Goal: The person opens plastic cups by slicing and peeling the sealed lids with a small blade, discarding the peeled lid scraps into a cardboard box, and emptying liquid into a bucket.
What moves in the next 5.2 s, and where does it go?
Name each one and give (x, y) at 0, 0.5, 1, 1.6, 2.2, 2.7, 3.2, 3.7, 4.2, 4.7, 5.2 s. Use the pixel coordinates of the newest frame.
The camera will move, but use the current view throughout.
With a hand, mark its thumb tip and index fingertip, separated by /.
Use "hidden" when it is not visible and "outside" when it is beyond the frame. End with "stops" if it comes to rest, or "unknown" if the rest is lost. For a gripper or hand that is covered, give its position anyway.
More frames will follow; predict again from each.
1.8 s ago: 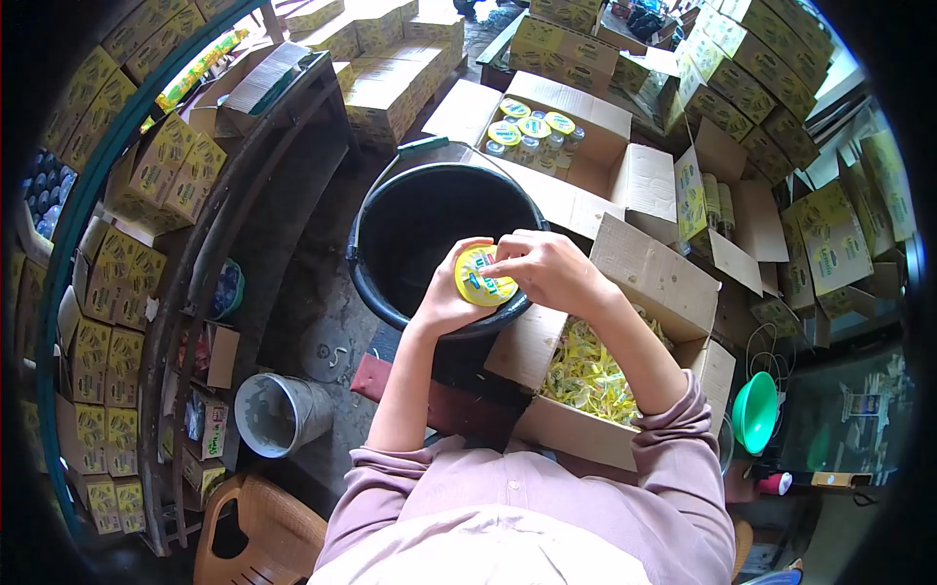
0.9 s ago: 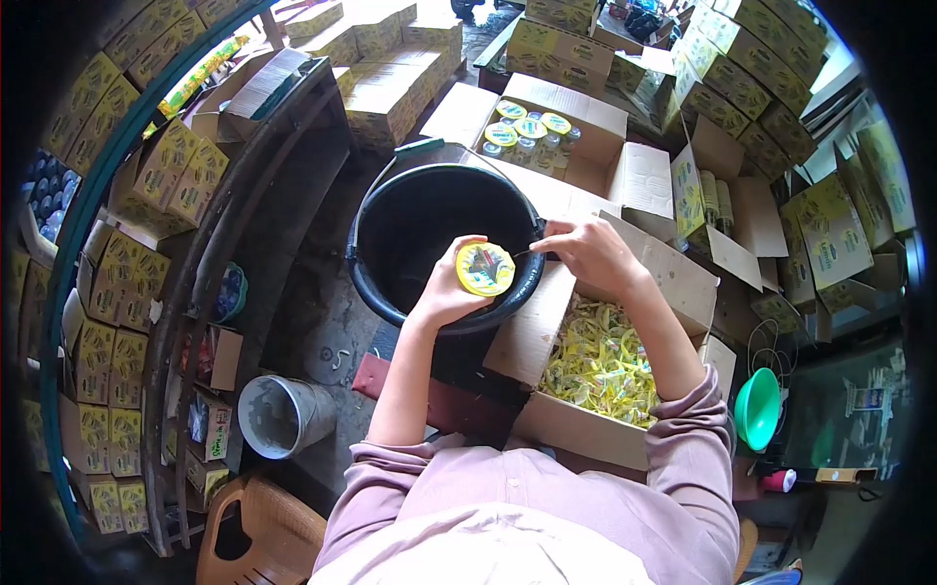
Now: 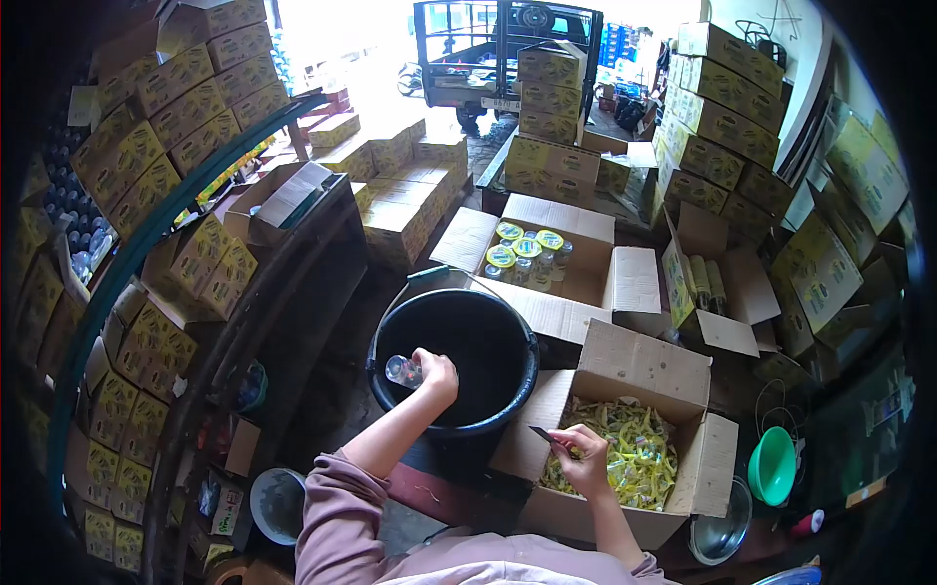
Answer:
clear plastic cup with yellow rim: (414, 374) (419, 379) (420, 372) (421, 391) (435, 393) (438, 403) (468, 380) (571, 480) (643, 503) (659, 506) (653, 503)
small metal blade: (548, 437) (550, 437) (552, 432) (560, 434) (577, 436) (597, 449) (650, 477) (656, 486) (677, 501) stops
left hand: (439, 388)/(435, 373) (432, 399)/(430, 369) (430, 391)/(422, 368) (427, 406)/(429, 390) (440, 410)/(432, 392) (439, 424)/(424, 406) (491, 384)/(453, 357) (591, 490)/(570, 456) (646, 507)/(643, 491) (665, 511)/(659, 491) (658, 515)/(652, 492)
right hand: (555, 444)/(550, 432) (556, 446)/(552, 434) (560, 440)/(555, 430) (568, 441)/(564, 431) (586, 445)/(584, 430) (602, 460)/(607, 444) (647, 488)/(659, 465) (655, 499)/(665, 477) (696, 501)/(692, 500) (700, 500)/(704, 496) (693, 495)/(702, 486)

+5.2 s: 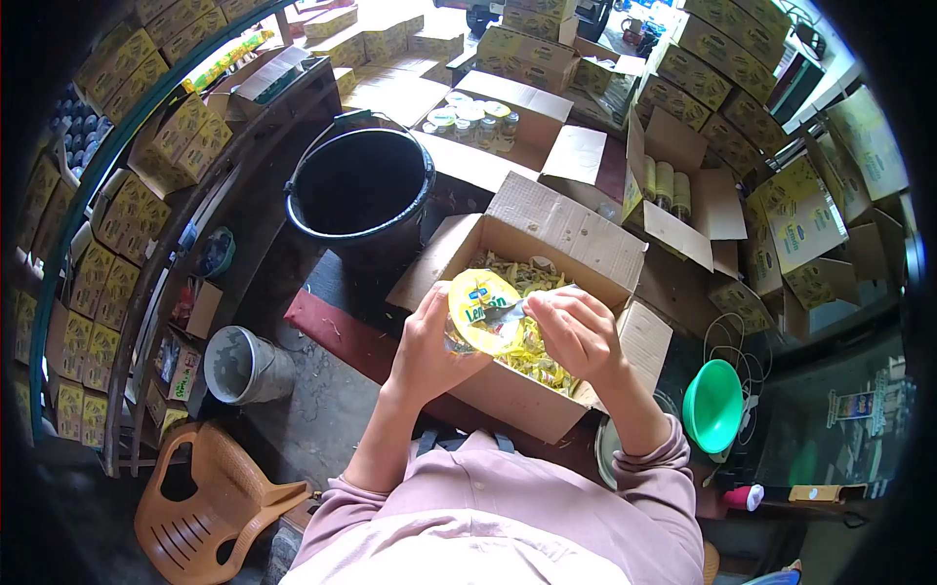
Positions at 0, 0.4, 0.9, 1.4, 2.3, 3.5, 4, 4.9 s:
clear plastic cup with yellow rim: (480, 314) (492, 308) (498, 308) (496, 307) (511, 332) (518, 300) (523, 324) (542, 292)
small metal blade: (508, 312) (519, 306) (527, 301) (531, 299) (555, 297) (559, 289) (561, 296) (584, 284)
left hand: (492, 339)/(473, 293) (500, 336)/(486, 289) (502, 337)/(494, 291) (503, 338)/(502, 292) (513, 360)/(534, 324) (539, 331)/(539, 284) (528, 357)/(552, 330) (561, 315)/(553, 269)
right hand: (533, 319)/(532, 295) (550, 316)/(544, 286) (548, 314)/(542, 281) (548, 312)/(545, 276) (557, 311)/(554, 276) (563, 301)/(561, 268) (564, 311)/(569, 283) (581, 295)/(586, 262)

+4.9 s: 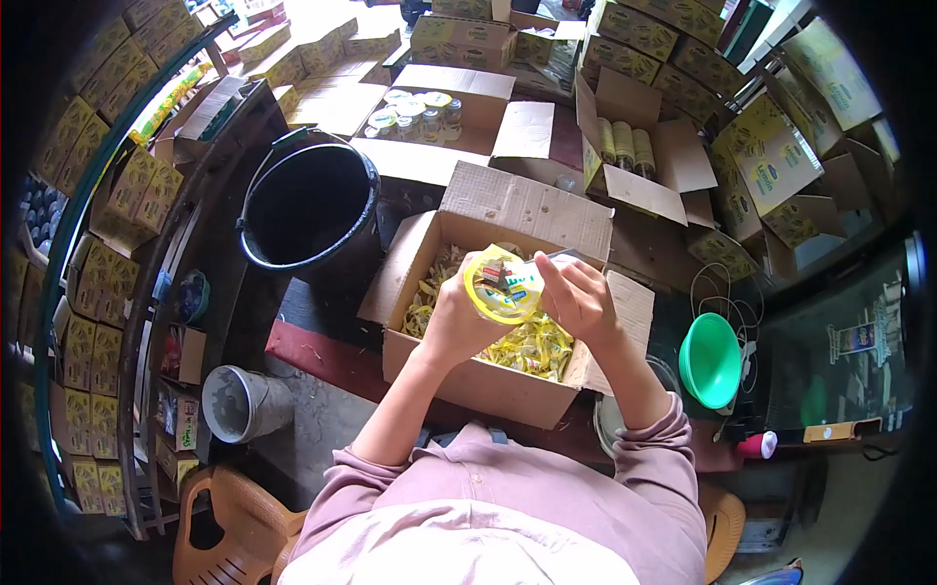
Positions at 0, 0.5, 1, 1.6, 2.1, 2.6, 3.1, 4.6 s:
clear plastic cup with yellow rim: (499, 288) (501, 315) (499, 337) (496, 335) (503, 298) (498, 306) (499, 323) (517, 331)
small metal blade: (540, 273) (532, 282) (534, 290) (537, 281) (561, 272) (540, 289) (543, 292) (546, 304)
left hand: (524, 309)/(507, 262) (513, 345)/(523, 309) (496, 364)/(532, 356) (473, 332)/(531, 342) (515, 333)/(519, 274) (492, 341)/(503, 274) (503, 367)/(515, 295) (518, 377)/(534, 308)
right hand: (542, 284)/(537, 251) (540, 299)/(538, 273) (539, 308)/(542, 284) (549, 279)/(554, 272) (577, 282)/(573, 271) (567, 299)/(559, 291) (550, 310)/(544, 300) (550, 321)/(545, 310)

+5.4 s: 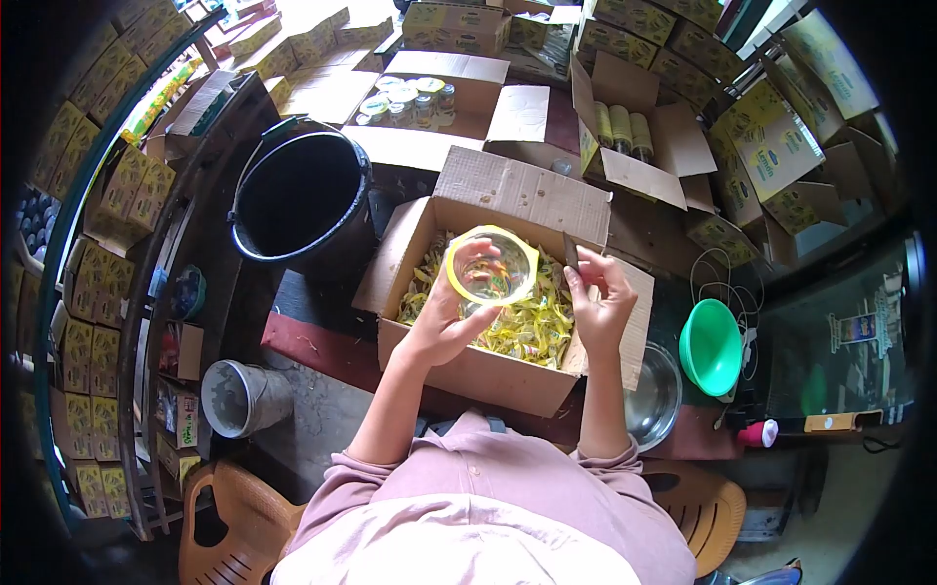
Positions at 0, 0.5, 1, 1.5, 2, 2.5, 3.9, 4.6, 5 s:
clear plastic cup with yellow rim: (490, 272) (481, 285) (484, 290) (486, 292) (495, 298) (497, 282) (503, 301) (502, 305) (504, 308)
small metal blade: (572, 259) (539, 287) (537, 290) (535, 286) (540, 283) (546, 291) stops
left hand: (503, 313)/(486, 244) (518, 321)/(476, 243) (518, 329)/(478, 256) (520, 330)/(481, 260) (523, 335)/(488, 264) (526, 321)/(493, 252) (523, 342)/(510, 270) (523, 347)/(512, 275) (520, 352)/(514, 282)
right hand: (571, 274)/(579, 250) (532, 300)/(551, 285) (532, 300)/(543, 295) (536, 295)/(542, 289) (539, 296)/(547, 287) (542, 302)/(553, 300) (552, 309)/(559, 300) stops

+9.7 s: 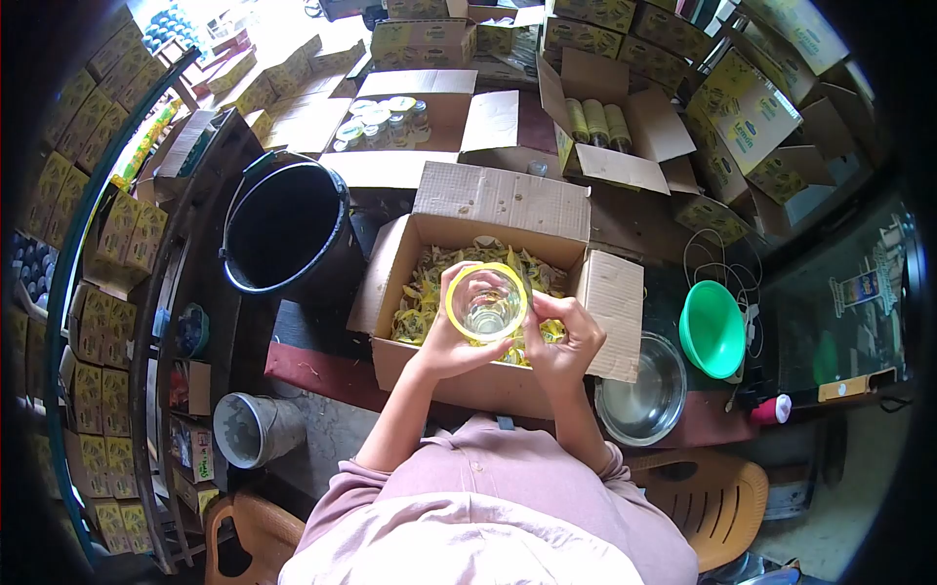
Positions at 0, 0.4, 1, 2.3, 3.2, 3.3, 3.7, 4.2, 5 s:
clear plastic cup with yellow rim: (486, 303) (489, 305) (488, 303) (498, 314) stops
left hand: (512, 338)/(480, 264) (510, 339)/(485, 274) (509, 338)/(492, 272) (516, 351)/(507, 284) (516, 340)/(498, 277) (516, 342)/(500, 281) (509, 336)/(497, 278) (488, 331)/(498, 270) (498, 343)/(498, 278)

